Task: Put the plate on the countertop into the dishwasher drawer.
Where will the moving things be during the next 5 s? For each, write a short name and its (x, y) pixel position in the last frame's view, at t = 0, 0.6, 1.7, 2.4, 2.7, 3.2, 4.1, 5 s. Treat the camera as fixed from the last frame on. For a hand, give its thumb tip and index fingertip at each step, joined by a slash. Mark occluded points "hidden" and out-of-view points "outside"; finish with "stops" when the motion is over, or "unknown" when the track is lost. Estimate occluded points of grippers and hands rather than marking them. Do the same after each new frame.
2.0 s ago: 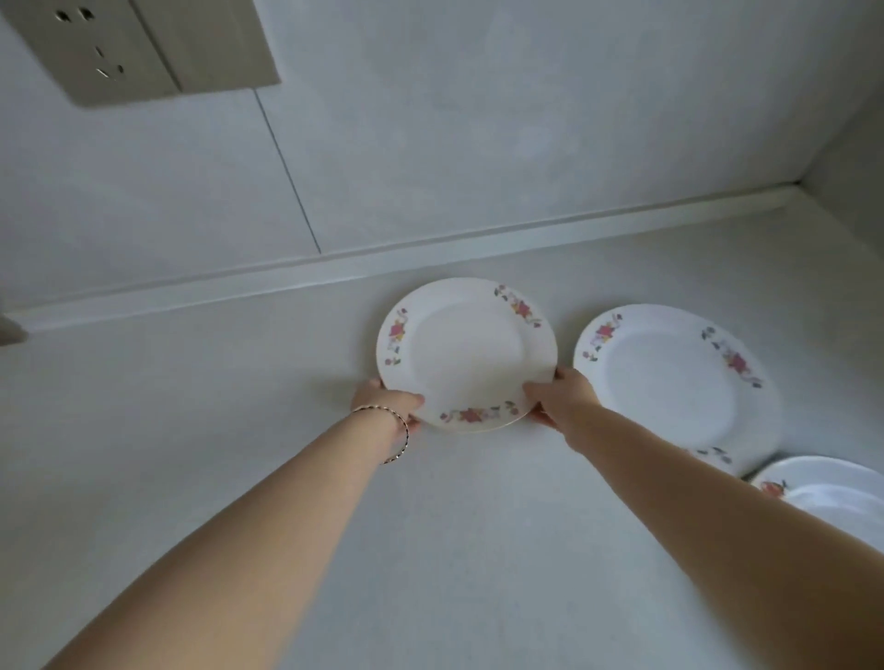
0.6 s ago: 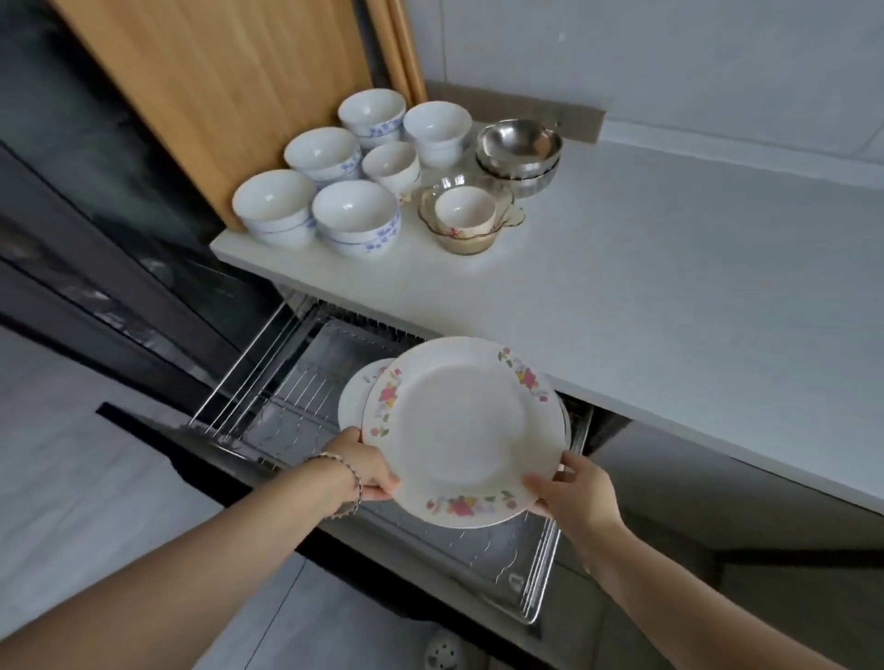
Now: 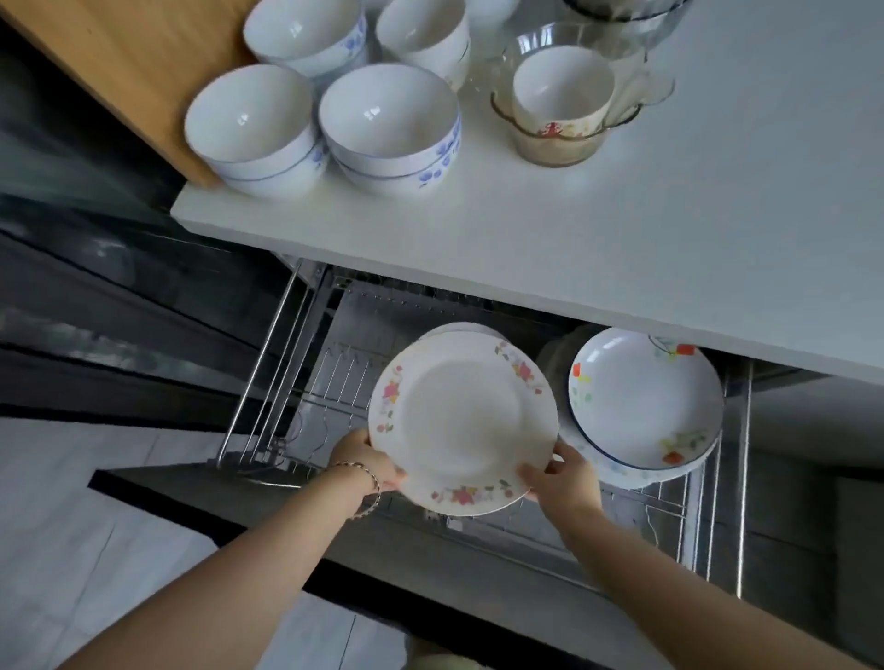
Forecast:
white plate with pink flowers: (463, 423) (458, 393) (446, 356) stops
white plate with orange flowers: outside outside outside outside outside outside outside (523, 449)
left hand: (402, 483)/(393, 454) (408, 428)/(396, 408) (662, 440)/(674, 452) outside outside outside outside (443, 499)/(430, 466)
right hand: (519, 472)/(521, 454) (493, 444)/(508, 439) (746, 523)/(737, 508) unknown

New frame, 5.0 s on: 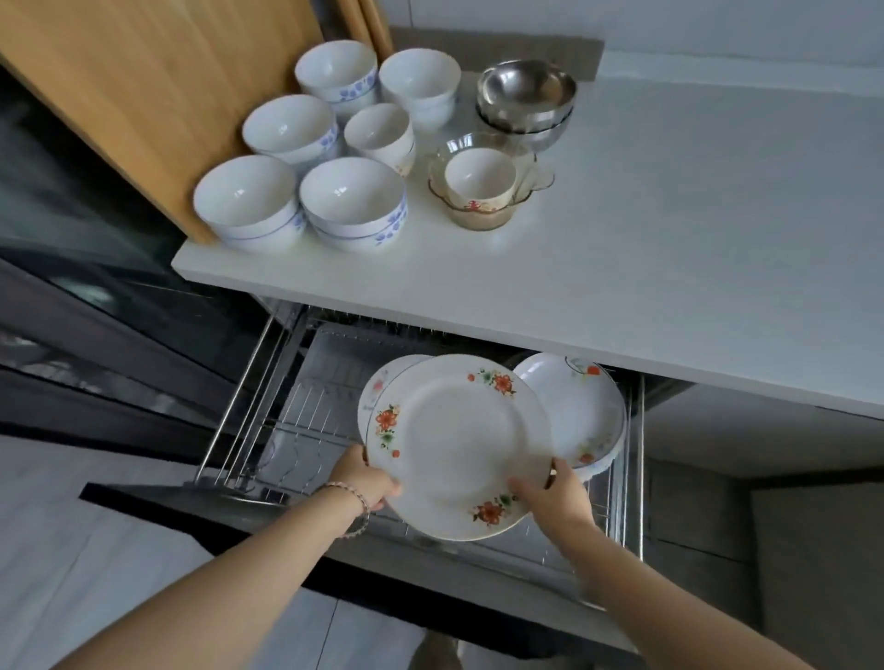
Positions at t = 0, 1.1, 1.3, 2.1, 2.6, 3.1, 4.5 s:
white plate with orange flowers: (459, 446) (417, 414) (415, 411) (412, 402) stops
left hand: (394, 489)/(385, 465) (366, 438)/(354, 420) (372, 404)/(361, 406) (414, 415)/(419, 414) (856, 405)/(849, 419) outside outside
right hand: (510, 479)/(534, 464) (442, 449)/(464, 448) (441, 444)/(459, 437) (474, 452)/(466, 466) outside outside outside

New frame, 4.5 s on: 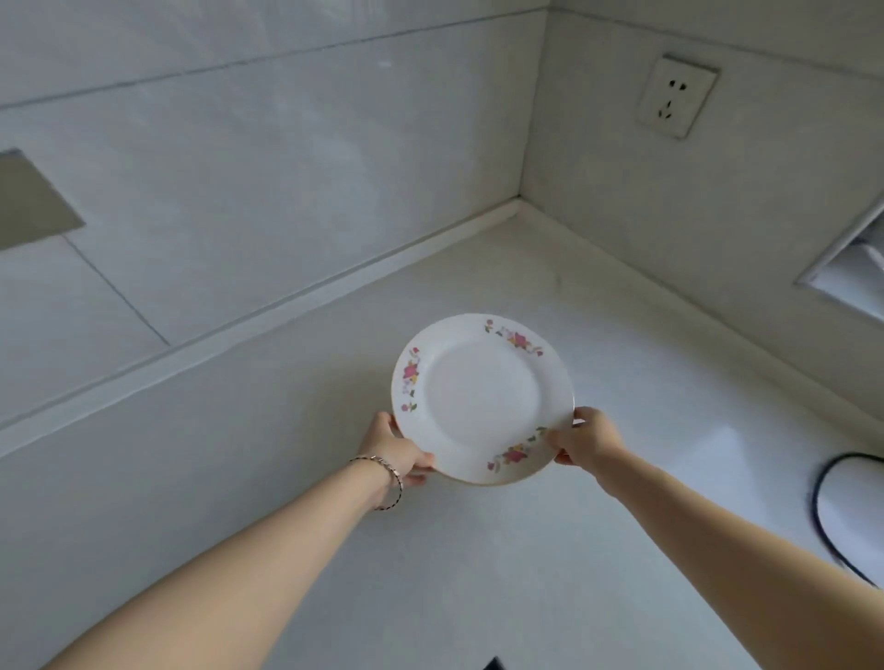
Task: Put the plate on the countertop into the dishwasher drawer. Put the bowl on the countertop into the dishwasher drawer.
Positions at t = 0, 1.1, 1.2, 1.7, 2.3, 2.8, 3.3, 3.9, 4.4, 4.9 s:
white plate with pink flowers: (482, 398) hidden hidden outside outside outside outside outside stops
right hand: (549, 440)/(555, 425) outside unknown

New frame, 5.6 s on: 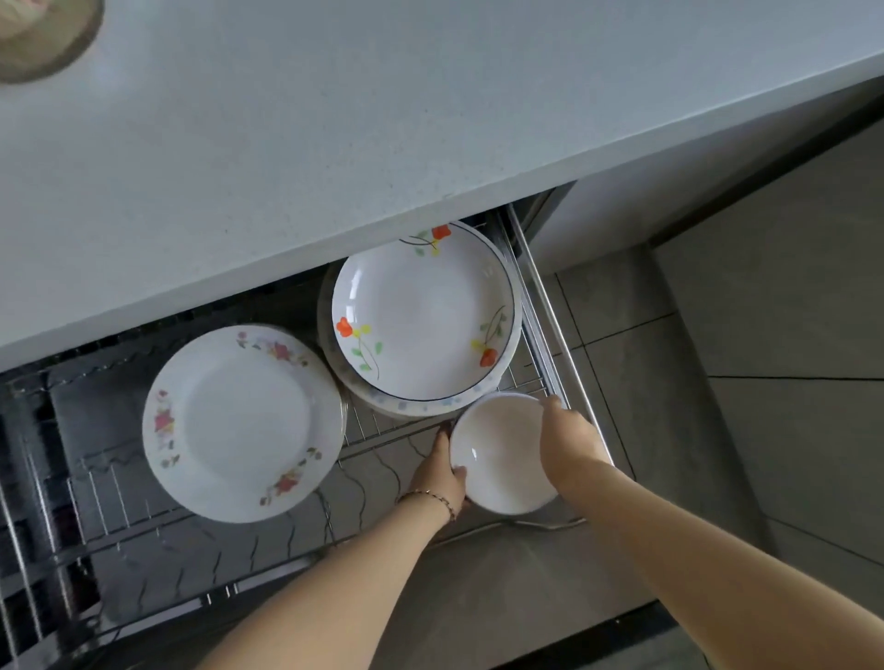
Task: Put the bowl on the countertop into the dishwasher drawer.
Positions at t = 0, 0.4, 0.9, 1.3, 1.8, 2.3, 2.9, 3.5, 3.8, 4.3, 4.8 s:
stack of blue-patterned white bowls: (506, 452) (504, 457) (512, 455) (521, 470) (521, 470) (521, 470) hidden hidden hidden hidden hidden
stack of blue-patterned white bowls: outside outside outside outside outside outside (456, 498) (525, 465) (524, 466) (525, 466) (516, 452)
left hand: (463, 468)/(455, 424) (455, 475)/(446, 433) (466, 468)/(446, 421) (235, 446)/(258, 435) outside outside (358, 537)/(368, 461) (460, 479)/(455, 434) (476, 492)/(470, 432) (476, 468)/(458, 431) outside
right hand: (568, 426)/(555, 406) (556, 433)/(555, 413) (565, 441)/(553, 408) (365, 431)/(361, 407) outside outside (521, 457)/(499, 416) (586, 428)/(566, 411) (555, 411)/(527, 392) (548, 414)/(532, 390) (95, 295)/(132, 279)

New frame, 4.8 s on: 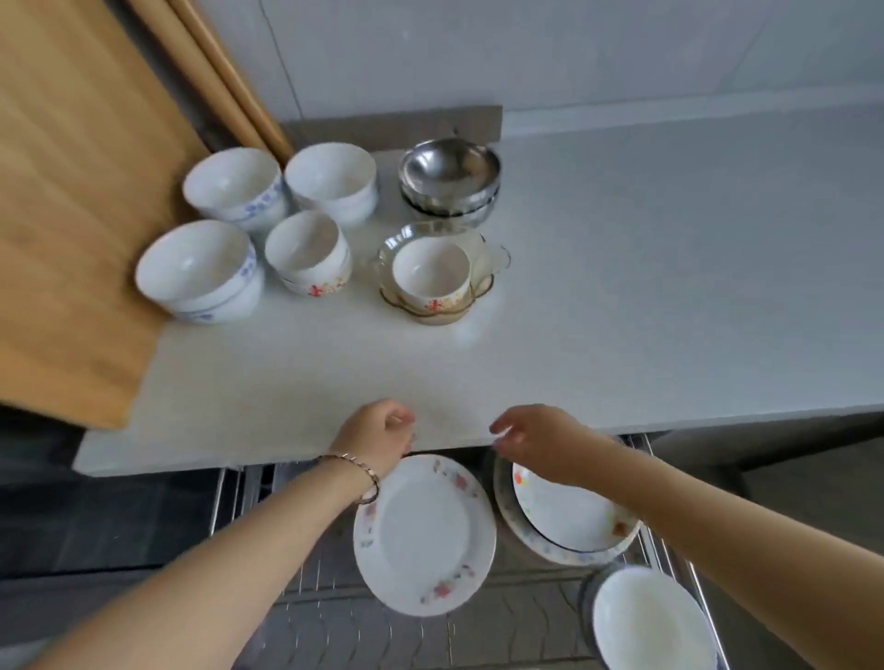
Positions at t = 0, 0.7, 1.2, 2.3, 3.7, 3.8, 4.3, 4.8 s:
scalloped glass dish with small white bowl: (435, 275) (434, 313) (311, 560) (304, 492) stops
stack of blue-patterned white bowls: (200, 271) (200, 271) (200, 271) (200, 271) (200, 271) (200, 271) (209, 286) (371, 487)
left hand: (401, 425)/(416, 423) (318, 412)/(323, 393) (268, 638)/(253, 558) (242, 577)/(253, 571) (174, 345)/(178, 337) (173, 304)/(170, 303) (183, 323)/(180, 308) (317, 536)/(327, 491)
right hand: (495, 441)/(489, 433) (435, 364)/(431, 345) (333, 612)/(346, 564) (293, 536)/(307, 517) (228, 339)/(248, 347) (211, 295)/(243, 309) (233, 309)/(249, 295) (420, 514)/(415, 478)

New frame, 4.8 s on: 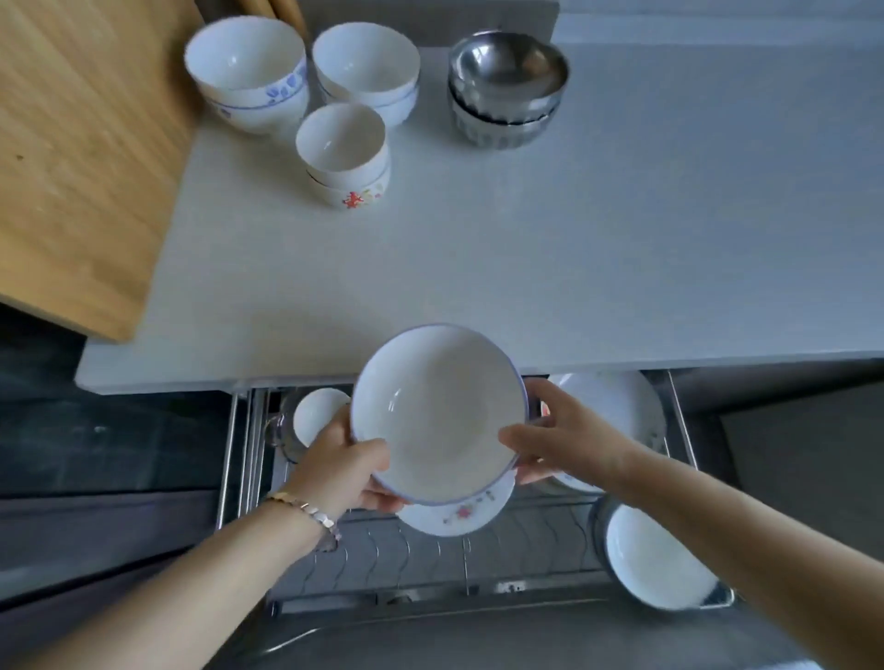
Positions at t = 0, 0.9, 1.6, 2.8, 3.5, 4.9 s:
stack of blue-patterned white bowls: (439, 413) (549, 567) (552, 551) (556, 538) stops
stack of small white bowls with red motif: (344, 155) hidden hidden (354, 175) (459, 570) (418, 579)
left hand: (386, 460)/(393, 415) (504, 566)/(502, 544) (513, 547)/(497, 538) (252, 307)/(274, 300) (425, 575)/(423, 554) (381, 559)/(366, 552)
right hand: (498, 440)/(487, 405) (582, 524)/(568, 510) (584, 520)/(571, 510) (361, 189)/(367, 195) (493, 566)/(484, 546) (456, 572)/(456, 579)

